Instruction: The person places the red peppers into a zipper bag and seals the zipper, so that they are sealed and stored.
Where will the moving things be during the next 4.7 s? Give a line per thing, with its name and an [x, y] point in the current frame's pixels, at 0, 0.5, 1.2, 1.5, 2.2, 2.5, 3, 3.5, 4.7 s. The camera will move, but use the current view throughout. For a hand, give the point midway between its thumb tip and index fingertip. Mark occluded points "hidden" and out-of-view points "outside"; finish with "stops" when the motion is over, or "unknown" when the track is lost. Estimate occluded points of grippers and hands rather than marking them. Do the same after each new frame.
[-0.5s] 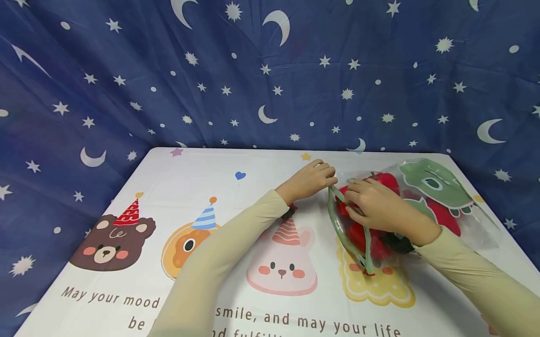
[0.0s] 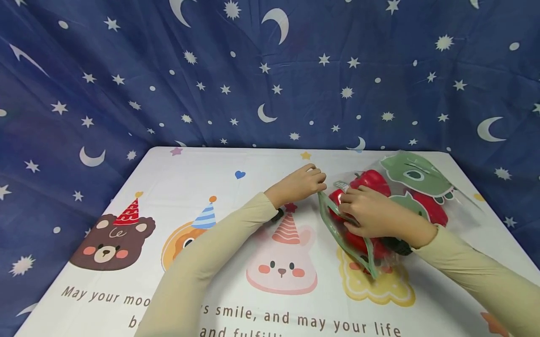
clear zipper bag with green dinosaur print, filled with red peppers: [396, 207] [379, 198] [362, 190] [361, 189] [356, 190] [354, 190] stops
left hand: [319, 185] [309, 201] [309, 218] [307, 214] [305, 196] [301, 191] [298, 188] [305, 185] [288, 177]
right hand: [345, 220] [343, 224] [347, 236] [352, 235] [348, 221] [341, 205] [320, 200] [313, 193] [323, 204]

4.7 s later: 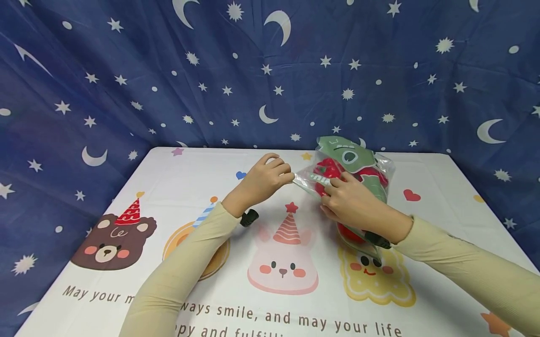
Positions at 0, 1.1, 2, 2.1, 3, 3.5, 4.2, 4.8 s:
clear zipper bag with green dinosaur print, filled with red peppers: [352, 189] [350, 189] [344, 187] [343, 187] [327, 185] [324, 187] [318, 187] [312, 181]
left hand: [289, 177] [311, 193] [300, 189] [298, 190] [269, 186] [274, 190] [264, 198] [258, 181]
right hand: [324, 205] [326, 212] [330, 220] [330, 221] [337, 237] [304, 241] [315, 216] [333, 198]

